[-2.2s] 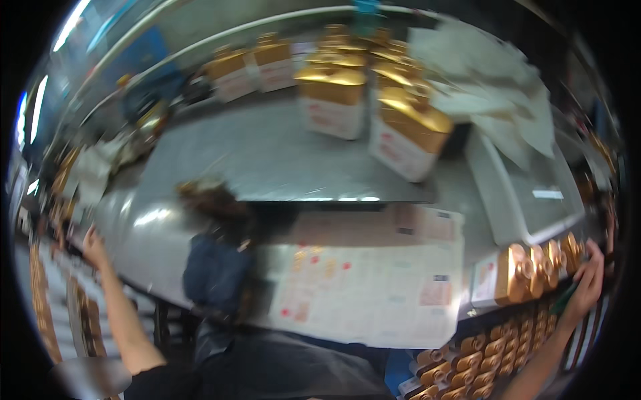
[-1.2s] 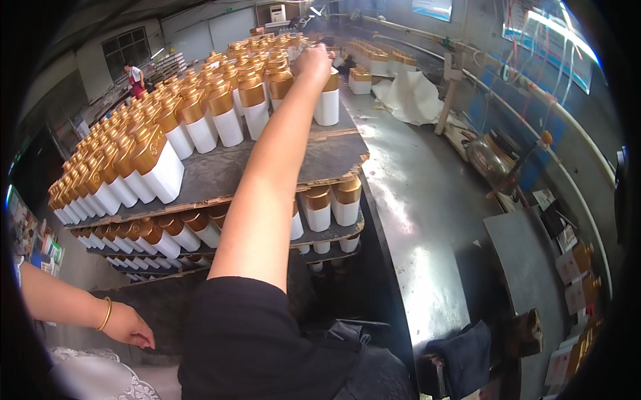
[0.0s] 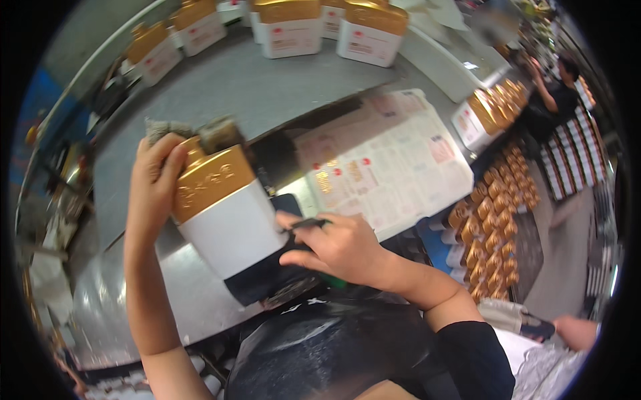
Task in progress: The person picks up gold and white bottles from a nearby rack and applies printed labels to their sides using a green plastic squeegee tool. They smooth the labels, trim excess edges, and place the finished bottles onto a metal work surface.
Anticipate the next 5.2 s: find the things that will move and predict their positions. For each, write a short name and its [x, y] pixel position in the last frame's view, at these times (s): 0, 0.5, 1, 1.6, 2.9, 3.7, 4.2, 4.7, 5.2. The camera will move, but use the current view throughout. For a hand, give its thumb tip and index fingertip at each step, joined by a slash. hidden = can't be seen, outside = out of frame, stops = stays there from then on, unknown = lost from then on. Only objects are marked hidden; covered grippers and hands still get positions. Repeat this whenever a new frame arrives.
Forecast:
green plastic squeegee: [337, 281] [450, 202] [442, 251] [482, 226] hidden [408, 225] [310, 228] [317, 246] [306, 253]
thin metal blade tool: [306, 224] [391, 203] [440, 189] hidden hidden [418, 123] [308, 265] [293, 132] [281, 139]
printed label with barcode: [441, 149] [439, 148] [419, 186] [426, 189] [431, 199] [368, 155] [240, 222] stops
left hand: [181, 150]/[181, 154] [139, 234]/[137, 214] [138, 242]/[135, 223] [143, 243]/[134, 225] [112, 75]/[115, 80] [247, 274]/[210, 235] [255, 265]/[180, 210] [218, 233]/[167, 191] [222, 234]/[168, 187]
right hand: [296, 255]/[292, 213] [444, 166]/[443, 151] [431, 213]/[424, 201] [489, 182]/[477, 169] [437, 216]/[434, 210] [376, 181]/[373, 178] [288, 247]/[273, 241] [261, 212]/[272, 155] [256, 224]/[264, 162]

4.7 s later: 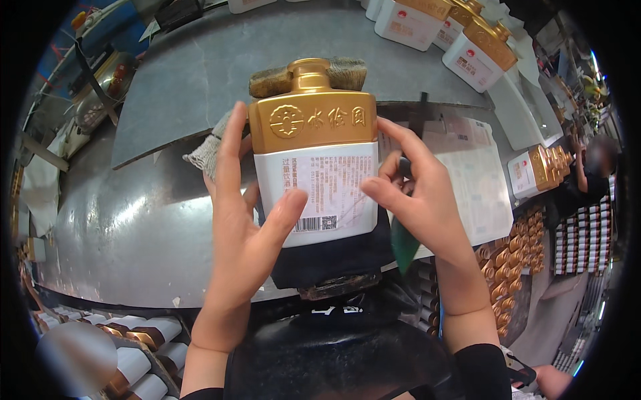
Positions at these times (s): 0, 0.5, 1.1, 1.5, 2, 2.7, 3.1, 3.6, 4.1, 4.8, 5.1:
green plastic squeegee: [404, 240] [388, 244] [386, 239] [402, 244] [394, 249] [395, 245] [398, 246] [396, 249] [396, 254] [401, 243] [448, 155]
thin metal blade tool: [421, 112] [403, 113] [397, 113] [406, 119] [408, 126] [410, 126] [407, 121] [408, 122] [410, 126] [406, 122] [507, 109]
left hand: [304, 190]/[245, 116] [307, 193]/[247, 111] [288, 174]/[235, 112] [331, 252]/[245, 137] [307, 209]/[245, 130] [298, 189]/[249, 131] [294, 188]/[244, 132] [299, 199]/[244, 133] [325, 217]/[248, 133] [299, 182]/[252, 126] [240, 187]/[236, 144]
right hand: [358, 183]/[379, 127] [343, 195]/[366, 131] [342, 185]/[364, 129] [359, 180]/[366, 130] [350, 199]/[365, 140] [352, 198]/[367, 143] [354, 198]/[368, 145] [352, 209]/[366, 147] [347, 219]/[363, 144] [361, 182]/[368, 146] [452, 142]/[444, 115]

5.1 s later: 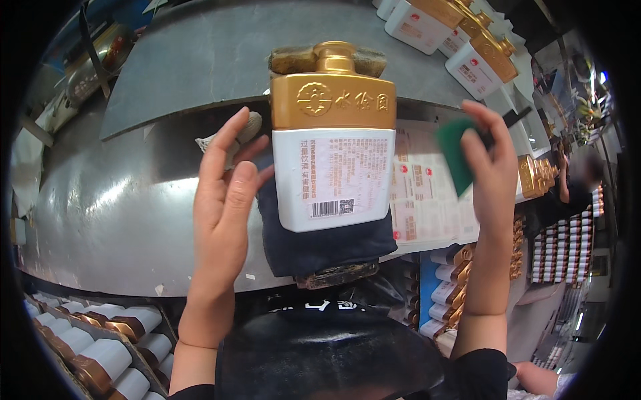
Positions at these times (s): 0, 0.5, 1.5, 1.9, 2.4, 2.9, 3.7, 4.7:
green plastic squeegee: [457, 152] [290, 269] hidden hidden [430, 180] [413, 159] [418, 225] [373, 327]
thin metal blade tool: [515, 117] [386, 281] [414, 125] [319, 306] [423, 129] [424, 121] [427, 91] hidden
printed label with red logo: hidden hidden hidden hidden [398, 155] [389, 143] [355, 169] [349, 174]
left hand: [252, 160]/[249, 115] [241, 181]/[249, 137] [235, 186]/[249, 153] [290, 243]/[213, 132] [313, 220]/[352, 180] [325, 225]/[317, 192] [340, 193]/[278, 105] [306, 183]/[330, 142]
right hand: [462, 140]/[456, 115] [342, 227]/[339, 224] [324, 205]/[318, 198] [324, 298]/[320, 287] [413, 149]/[412, 140] [394, 132]/[394, 128] [382, 162]/[384, 158] [372, 275]/[356, 253]

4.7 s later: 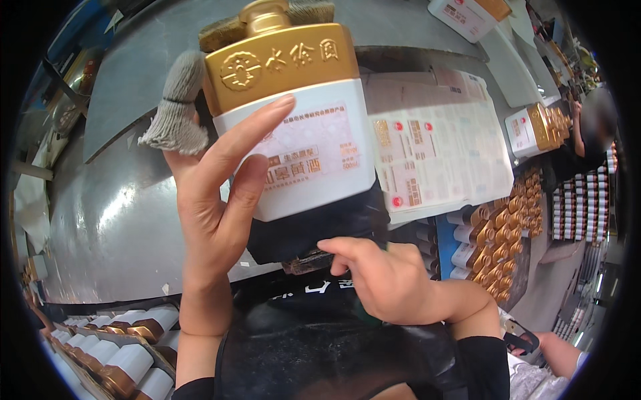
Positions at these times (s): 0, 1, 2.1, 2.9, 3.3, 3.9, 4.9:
green plastic squeegee: [365, 314] [354, 308] [353, 308] [400, 222] [422, 192] [454, 107] [397, 212]
thin metal blade tool: hidden [359, 203] [359, 199] [393, 75] [398, 65] [506, 33] [399, 65]
printed label with red logo: [306, 145] [311, 145] [313, 138] [302, 151] [296, 155] [301, 149] [305, 150]
left hand: [260, 165]/[274, 114] [289, 165]/[336, 137] [292, 161]/[336, 130] [277, 177]/[211, 98] [285, 190]/[214, 102] [283, 184]/[218, 105] [282, 175]/[214, 105]
right hand: [362, 254]/[336, 232] [341, 250]/[322, 238] [341, 250]/[321, 238] [346, 158]/[377, 150] [383, 117]/[392, 123] [458, 97]/[450, 57] [354, 150]/[391, 150]

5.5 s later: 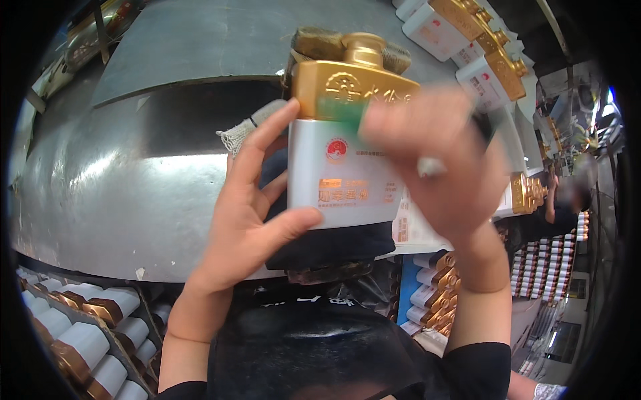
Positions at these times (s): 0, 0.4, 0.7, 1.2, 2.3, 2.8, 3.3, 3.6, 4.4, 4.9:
gold and white bottle: [349, 142] [352, 141] [355, 143] [355, 132] [502, 113] [479, 84] hidden hidden [492, 91] [492, 91]
gold and white bottle: hidden hidden hidden hidden hidden hidden hidden hidden [112, 241] [91, 165]
green plastic squeegee: [346, 115] [354, 205] [383, 226] [288, 129] [547, 156] [515, 107] [470, 161] [454, 205] [371, 336] [494, 199]
thin metal blade tool: [439, 198] [430, 264] [447, 272] [360, 174] [576, 81] hidden hidden hidden [357, 262] [535, 156]
printed label with red logo: [357, 175] [357, 175] [357, 175] hidden [494, 139] [471, 92] hidden hidden [484, 100] [484, 100]
left hand: [319, 209]/[288, 109] [274, 178]/[277, 108] [266, 164]/[274, 113] [228, 144]/[246, 100] [241, 129]/[266, 95] [197, 150]/[217, 138] unknown
right hand: [382, 147]/[372, 125] [373, 224]/[359, 223] [395, 236]/[389, 235] [340, 161]/[338, 150] [546, 91]/[535, 101] [516, 71]/[514, 67] [477, 95]/[465, 80] [431, 105]/[416, 86] [335, 309]/[341, 300] [504, 153]/[503, 151]

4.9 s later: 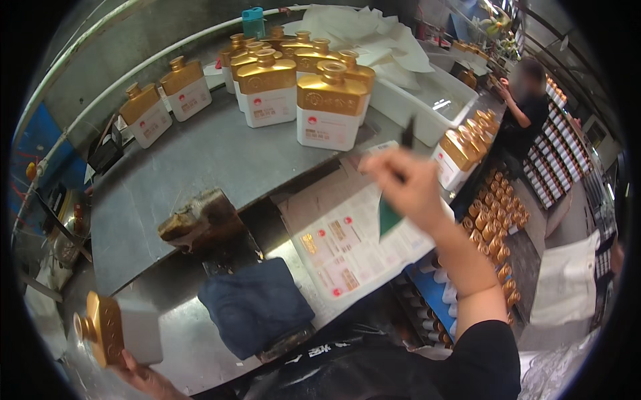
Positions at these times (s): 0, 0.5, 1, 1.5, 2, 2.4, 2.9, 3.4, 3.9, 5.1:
gold and white bottle: [330, 112] [331, 112] [247, 283] [228, 274] [202, 292] [188, 305] [167, 297] [172, 287] [221, 280] [225, 276]
gold and white bottle: [120, 332] [140, 381] [130, 377] stops
green plastic squeegee: [389, 216] [369, 116] [300, 249] [343, 184] [365, 241] [402, 252] [425, 270] [439, 271] [436, 268] [259, 252]
thin metal blade tool: [408, 135] [358, 44] [218, 156] [305, 178] [340, 187] [385, 200] [427, 220] [429, 214] [433, 206] [215, 163]
printed label with red logo: [327, 130] [327, 130] [264, 313] [238, 305] [201, 328] [184, 343] [159, 328] [162, 315] [228, 311] [239, 303]
small printed label strip: hidden hidden hidden hidden [323, 201] [369, 211] [398, 227] [422, 243] hidden [206, 227]
left hand: [121, 353]/[104, 342] [144, 385]/[125, 391] [271, 343]/[183, 305] [254, 318]/[176, 282] [150, 318]/[139, 295] [138, 308]/[126, 290] [134, 291]/[118, 275] [138, 281]/[127, 261] [155, 278]/[153, 258] [193, 230]/[188, 222]
right hand: [368, 169]/[369, 165] [333, 83]/[348, 87] [207, 225]/[239, 224] [286, 138]/[288, 146] [343, 215]/[331, 205] [385, 224]/[379, 212] [422, 244]/[407, 229] [431, 242]/[431, 253] [421, 236]/[429, 233] [219, 223]/[226, 221]

